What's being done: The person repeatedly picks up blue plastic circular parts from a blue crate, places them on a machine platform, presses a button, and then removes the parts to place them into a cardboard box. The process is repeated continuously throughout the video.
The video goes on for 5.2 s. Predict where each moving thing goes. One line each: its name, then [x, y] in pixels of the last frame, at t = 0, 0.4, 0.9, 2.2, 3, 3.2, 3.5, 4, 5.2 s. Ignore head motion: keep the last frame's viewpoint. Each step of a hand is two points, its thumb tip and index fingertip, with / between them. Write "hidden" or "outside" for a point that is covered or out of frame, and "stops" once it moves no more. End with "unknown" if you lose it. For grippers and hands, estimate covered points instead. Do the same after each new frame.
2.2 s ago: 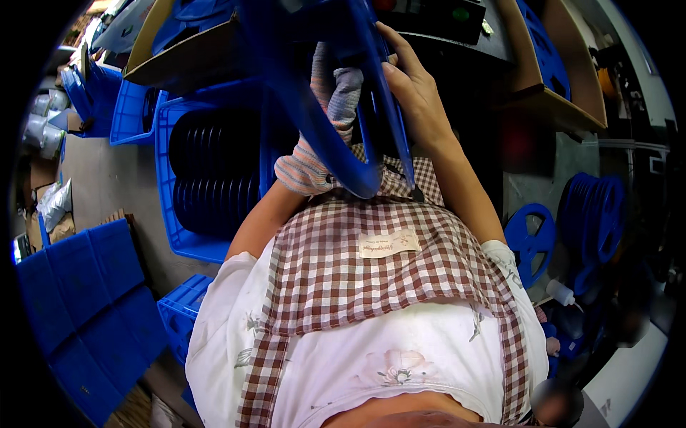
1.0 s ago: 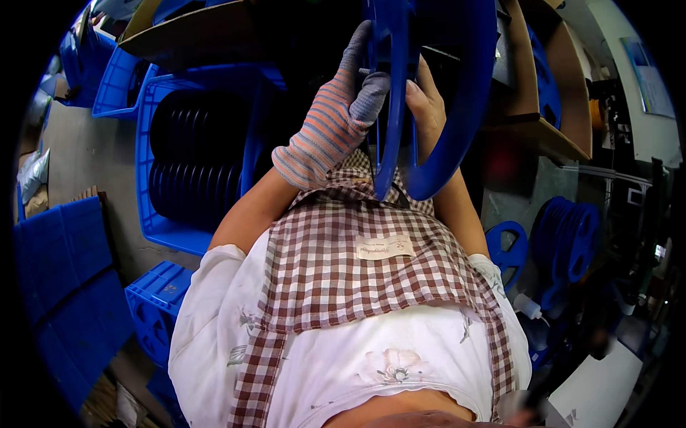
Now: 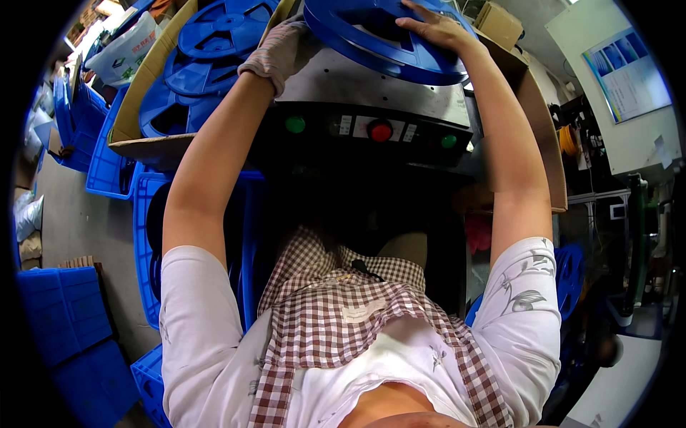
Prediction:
blue plastic reel: [386, 27] [380, 28] [377, 35] [353, 34] [163, 180] [131, 227] [206, 214] [211, 219] hidden
blue plastic reel half: [494, 139] [494, 139] [494, 139] [554, 158] [543, 219] [544, 218] [544, 213] [536, 220] [550, 225]
blue plastic reel half: [223, 30] [223, 30] [223, 30] [223, 30] hidden hidden hidden hidden [228, 46]
left hand: [325, 35]/[335, 22] [299, 34]/[306, 22] [283, 130]/[253, 92] [317, 66]/[335, 37] [139, 95]/[151, 75] [71, 214]/[73, 192] [140, 200]/[143, 180] [183, 210]/[179, 199] [212, 26]/[211, 16]
right hand: [399, 20]/[411, 0] [384, 17]/outside [442, 145]/[464, 121] [564, 153]/[552, 147] [550, 280]/[523, 236] [548, 268]/[525, 222] [547, 257]/[521, 212] [540, 259]/[510, 216] [558, 271]/[530, 227]

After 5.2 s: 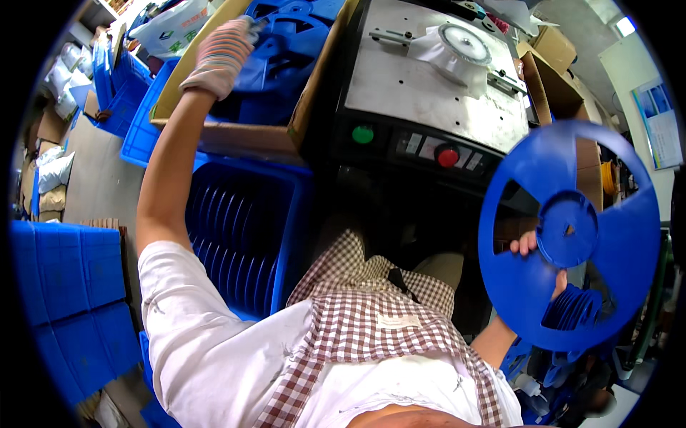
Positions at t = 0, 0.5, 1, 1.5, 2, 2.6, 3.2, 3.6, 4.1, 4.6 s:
blue plastic reel half: [568, 230] [486, 220] [504, 224] [399, 201] [439, 206] [417, 196] [451, 55] [443, 51] [443, 57] [443, 57]
blue plastic reel half: [273, 53] [449, 207] [462, 204] [348, 189] [381, 197] [344, 180] [440, 73] [434, 70] [434, 77] [434, 77]
left hand: [254, 36]/[251, 26] [453, 287]/[462, 251] [442, 224]/[435, 174] [386, 205]/[385, 171] [401, 207]/[394, 164] [388, 197]/[399, 168] [392, 38]/[401, 28] [373, 63]/[386, 53] [364, 118]/[347, 85] [342, 134]/[340, 110]
right hand: [565, 275]/[545, 231] [454, 223]/[418, 198] [477, 217]/[455, 178] [426, 214]/[438, 166] [436, 204]/[440, 164] [444, 210]/[460, 159] [460, 53]/[472, 34] [448, 48]/[457, 28] [486, 153]/[515, 128] [545, 180]/[554, 177]

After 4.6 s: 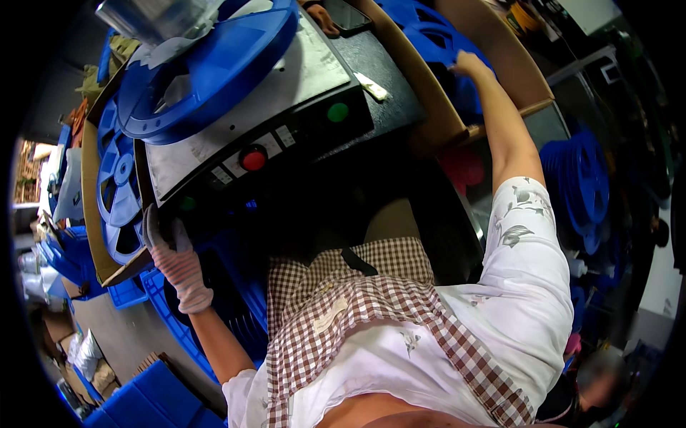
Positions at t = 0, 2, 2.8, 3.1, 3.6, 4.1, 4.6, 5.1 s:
blue plastic reel half: [206, 59] [161, 370] [222, 290] hidden hidden hidden hidden hidden
blue plastic reel half: [217, 86] [163, 373] [217, 293] hidden hidden hidden hidden hidden
blue plastic reel half: [439, 48] [464, 42] [457, 154] [459, 159] [478, 176] [317, 204] [384, 204] [323, 212]
blue plastic reel half: [120, 177] hidden hidden hidden [115, 205] [248, 249] [344, 212] [218, 263]
left hand: [176, 220]/[157, 206] [131, 350]/[122, 337] [207, 291]/[201, 289] [131, 277]/[120, 272] [127, 194]/[122, 193] [312, 315]/[299, 305] [348, 259]/[267, 205] [252, 268]/[213, 221]
right hand: [449, 68]/[458, 58] [473, 74]/[480, 54] [466, 180]/[424, 160] [471, 198]/[425, 171] [495, 228]/[439, 184] [302, 193]/[254, 197] [381, 202]/[311, 183] [280, 242]/[265, 169]

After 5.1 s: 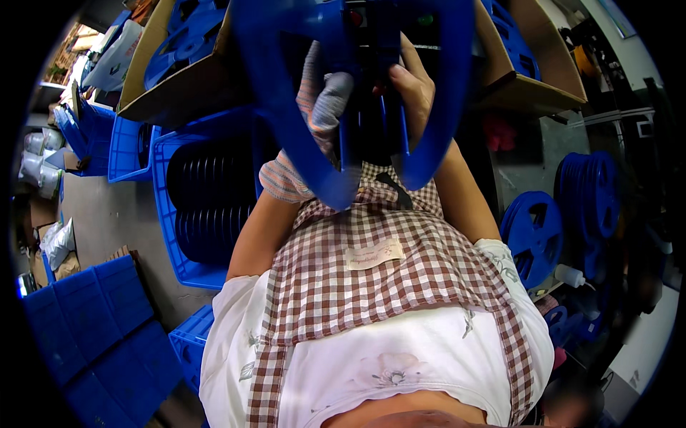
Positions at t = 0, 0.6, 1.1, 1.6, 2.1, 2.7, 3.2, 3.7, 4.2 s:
blue plastic reel half: [429, 75] [381, 86] [396, 68] outside outside outside outside outside outside
blue plastic reel half: [300, 75] [306, 89] [322, 80] [359, 1] outside outside outside outside outside
left hand: [341, 85]/[317, 42] [326, 71]/[310, 37] [349, 79]/[329, 48] outside outside [253, 23]/[227, 6] [263, 47]/[237, 31] [305, 136]/[307, 123] [305, 146]/[308, 136]
right hand: [388, 69]/[390, 27] [365, 73]/[370, 29] [360, 72]/[371, 31] outside outside outside [424, 10]/outside outside outside

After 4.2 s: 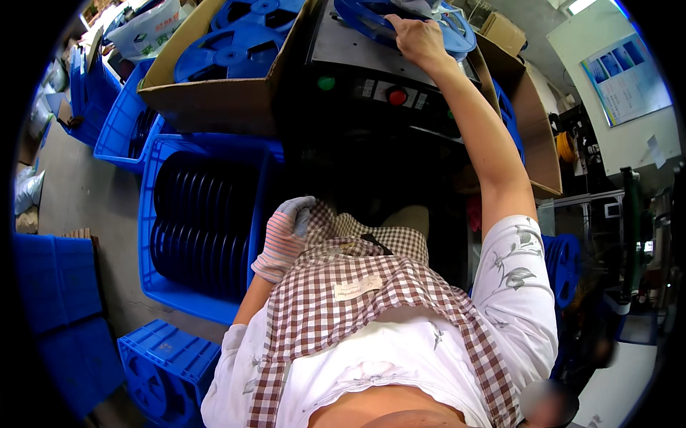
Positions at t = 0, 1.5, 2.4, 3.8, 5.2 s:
blue plastic reel half: [405, 19] [280, 188] [269, 209] hidden hidden
blue plastic reel half: [397, 34] [278, 206] [255, 205] hidden hidden
stack of blue plastic reel halves: hidden hidden hidden [487, 294] [504, 302]
left hand: [307, 211]/[311, 201] [233, 164]/[219, 149] [252, 252]/[247, 238] [294, 209]/[302, 197] [353, 235]/[360, 232]
right hand: [398, 31]/[387, 15] [353, 138]/[334, 137] [273, 150]/[270, 161] [370, 206]/[365, 196] [465, 277]/[494, 275]

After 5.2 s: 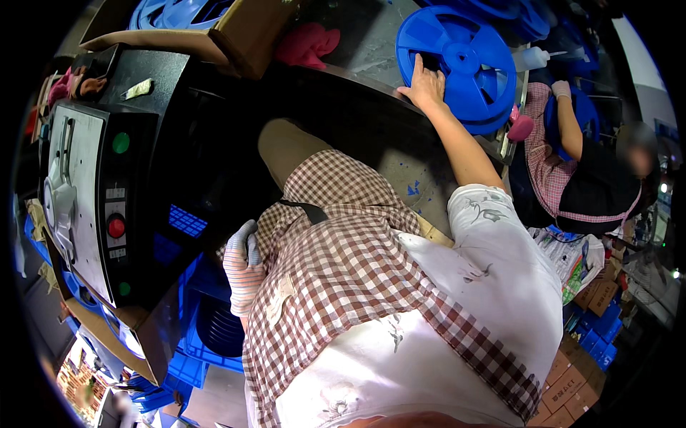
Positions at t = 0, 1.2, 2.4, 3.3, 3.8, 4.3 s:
stack of blue plastic reel halves: [459, 66] [255, 122] outside [140, 36] stops
blue plastic reel half: hidden hidden hidden hidden [122, 155] [177, 293]
blue plastic reel half: hidden hidden [112, 322] [120, 308] [107, 356] [178, 318]
left hand: [251, 235]/[252, 225] [218, 203]/[230, 180] [229, 266]/[228, 253] [125, 302]/[131, 310] [107, 362]/[99, 365] [181, 329]/[146, 287]
right hand: [402, 90]/[420, 56] [414, 37]/[367, 13] [240, 18]/[246, 13] unknown

